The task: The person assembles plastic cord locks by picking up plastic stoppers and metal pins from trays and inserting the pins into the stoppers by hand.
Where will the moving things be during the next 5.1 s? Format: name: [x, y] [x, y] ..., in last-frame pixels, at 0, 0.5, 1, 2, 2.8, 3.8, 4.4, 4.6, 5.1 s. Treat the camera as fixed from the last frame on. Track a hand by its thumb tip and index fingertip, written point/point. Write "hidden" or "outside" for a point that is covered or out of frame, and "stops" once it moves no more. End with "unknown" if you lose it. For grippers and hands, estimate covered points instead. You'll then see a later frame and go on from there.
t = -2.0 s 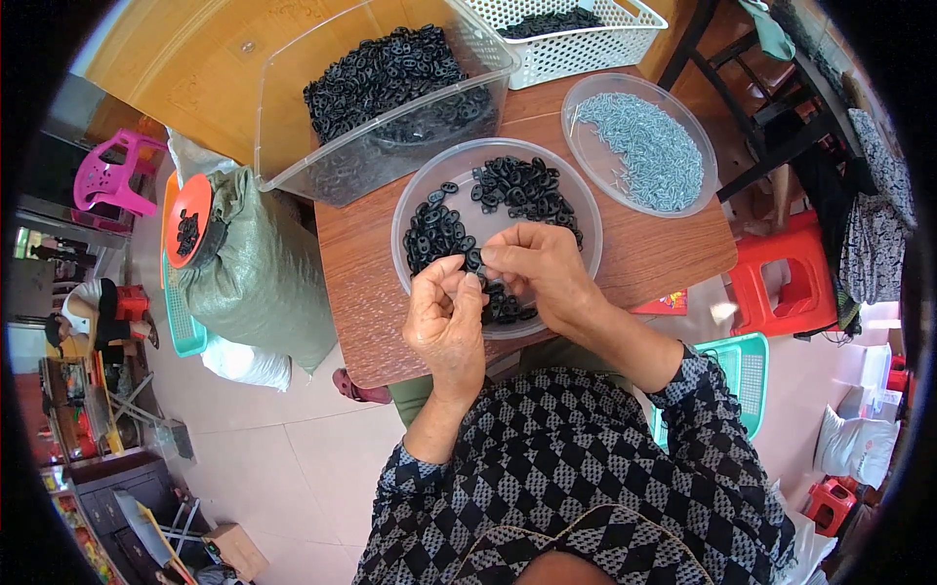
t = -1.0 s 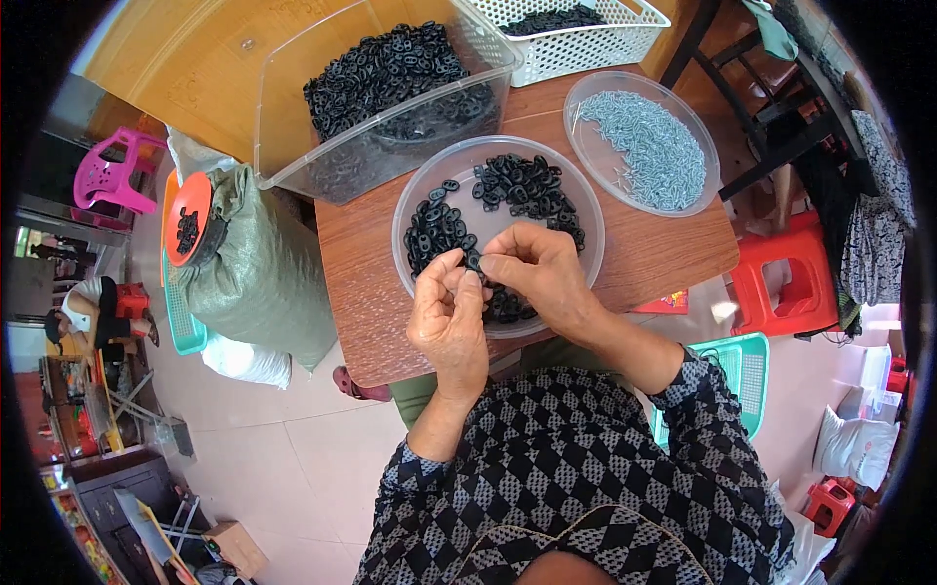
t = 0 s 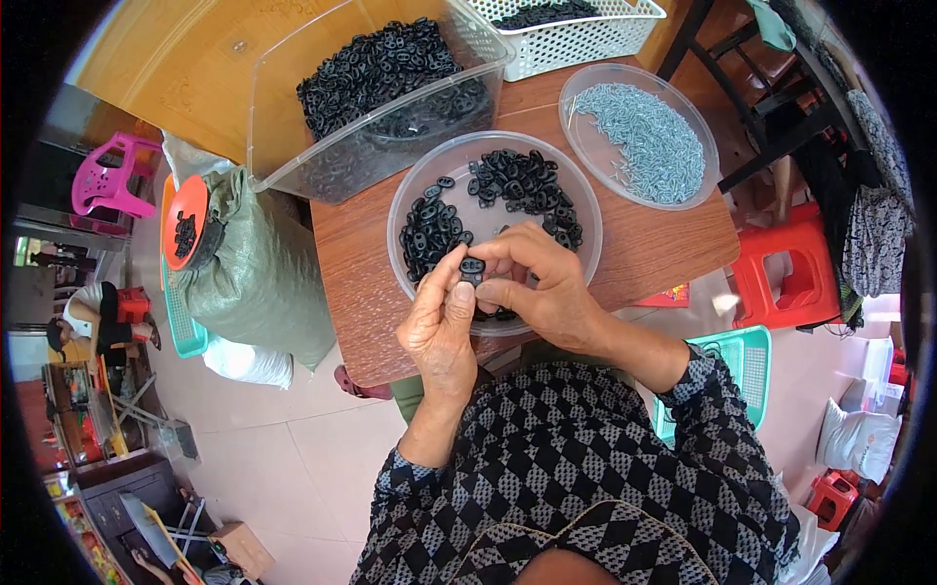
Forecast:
black plastic cord lock: [471, 269] [471, 272] [475, 275] [473, 279] [469, 275] [473, 279] [480, 272] [492, 266] hidden
left hand: [466, 284]/[455, 253] [467, 286]/[459, 257] [479, 293]/[465, 260] [476, 296]/[462, 265] [467, 288]/[455, 259] [465, 294]/[454, 267] [468, 290]/[463, 268] [477, 285]/[475, 257] [485, 277]/[478, 253]
right hand: [485, 292]/[476, 260] [488, 286]/[479, 264] [489, 277]/[481, 273] [491, 281]/[485, 277] [486, 290]/[475, 268] [479, 296]/[480, 266] [484, 292]/[486, 266] [501, 278]/[502, 253] outside

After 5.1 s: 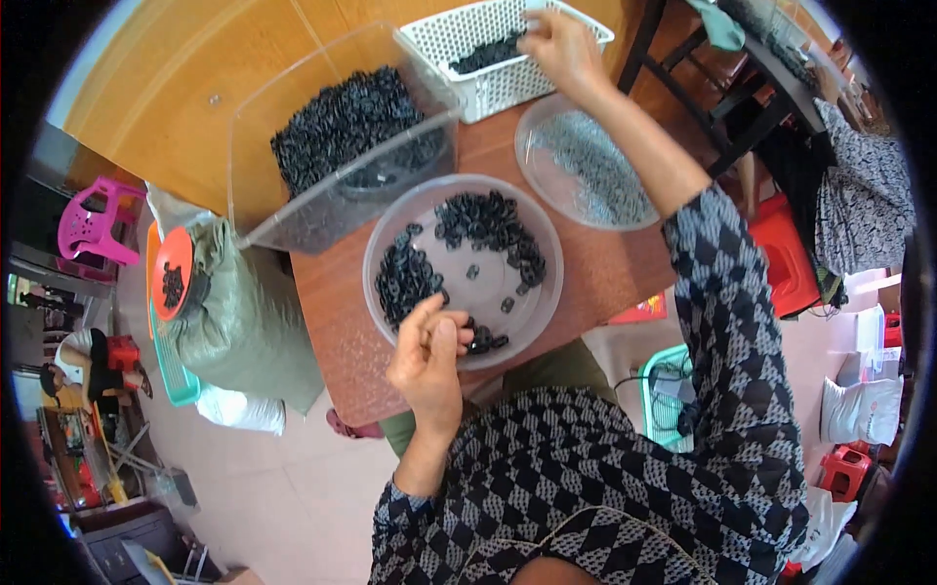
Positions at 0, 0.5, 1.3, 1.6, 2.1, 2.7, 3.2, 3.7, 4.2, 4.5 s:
left hand: [446, 323]/[438, 301] [441, 311]/[436, 296] [453, 313]/[446, 298] [452, 310]/[447, 296] [462, 315]/[455, 299] [450, 316]/[448, 304] stops
right hand: [525, 41]/[523, 25] [479, 272]/[466, 268] [474, 313]/[477, 302] [464, 300]/[463, 292] [467, 287]/[469, 278] [529, 268]/[527, 264] [556, 241]/[556, 231] [513, 302]/[511, 295] [504, 301]/[499, 295] [508, 306]/[502, 301]

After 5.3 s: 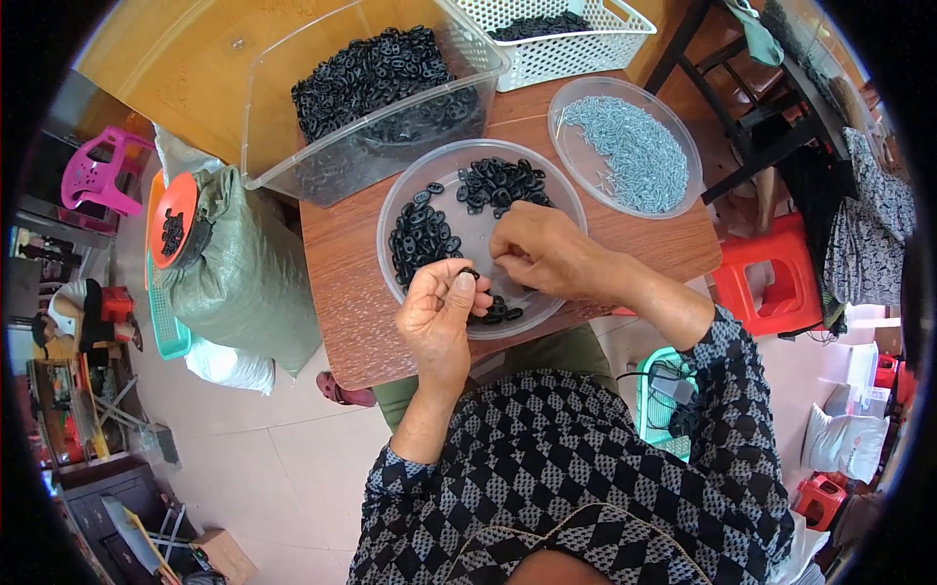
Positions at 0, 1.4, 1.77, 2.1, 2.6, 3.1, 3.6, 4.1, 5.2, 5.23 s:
right hand: [505, 260]/[508, 255] [484, 274]/[482, 264] [483, 279]/[479, 266] [481, 278]/[479, 268] [481, 276]/[479, 266] [479, 278]/[477, 268] [480, 278]/[477, 267] [478, 278]/[474, 264] [476, 287]/[474, 276] [476, 286]/[473, 274]

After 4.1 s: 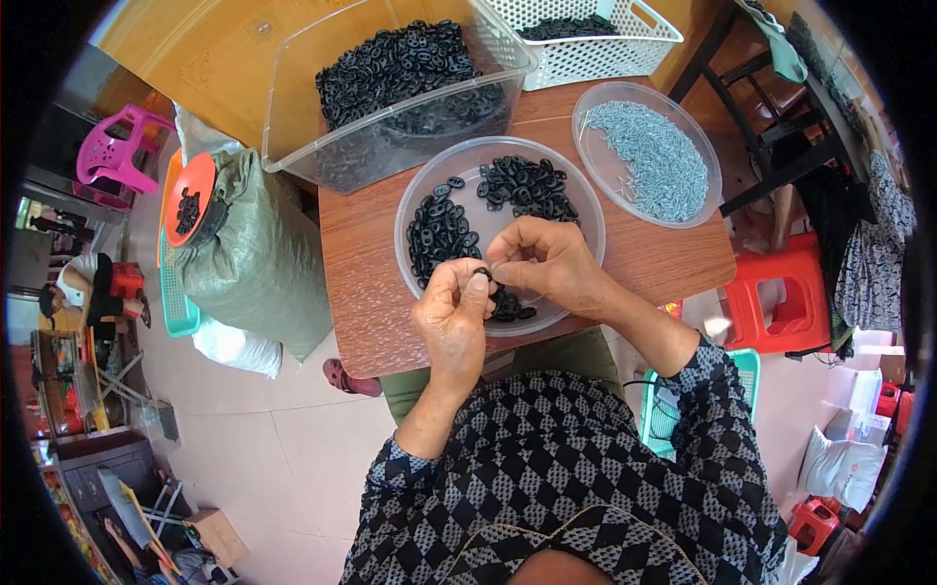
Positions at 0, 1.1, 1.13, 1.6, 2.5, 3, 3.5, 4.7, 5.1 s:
left hand: [480, 275]/[485, 274] [482, 281]/[484, 280] [482, 281]/[484, 279] [474, 272]/[479, 268] [476, 273]/[481, 269] [472, 267]/[475, 255] [471, 271]/[475, 257] [470, 272]/[471, 251] [466, 275]/[462, 249]
right hand: [497, 274]/[494, 260] [495, 283]/[493, 272] [495, 281]/[493, 270] [493, 269]/[489, 259] [493, 267]/[497, 272] [562, 259]/[557, 249] [565, 238]/[560, 227] [502, 247]/[496, 237] [495, 260]/[491, 251]

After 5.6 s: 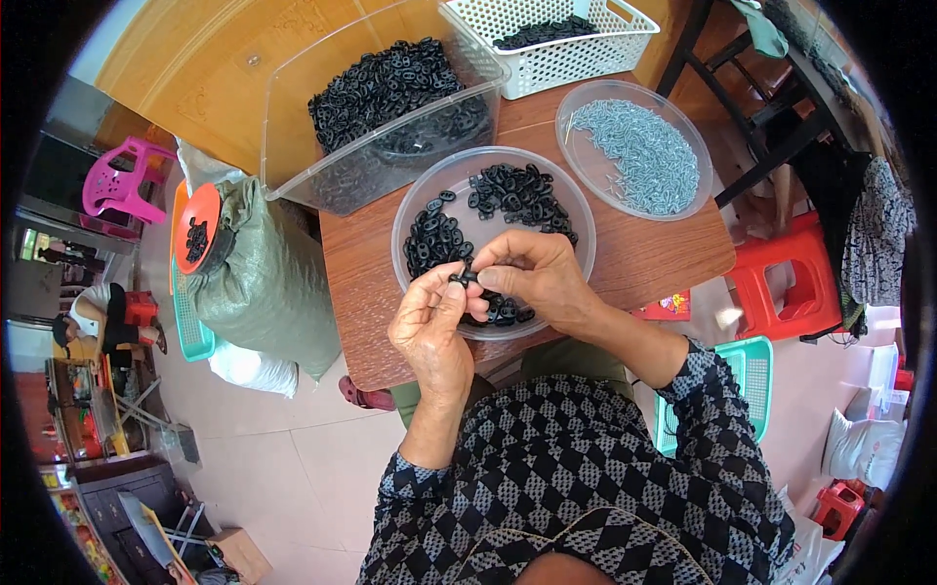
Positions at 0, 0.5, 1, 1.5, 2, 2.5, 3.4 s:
right hand: [484, 280]/[479, 270] [479, 287]/[476, 266] [477, 272]/[470, 260] [483, 283]/[482, 276] [491, 278]/[484, 269] [488, 262]/[484, 260] [484, 261]/[480, 259]

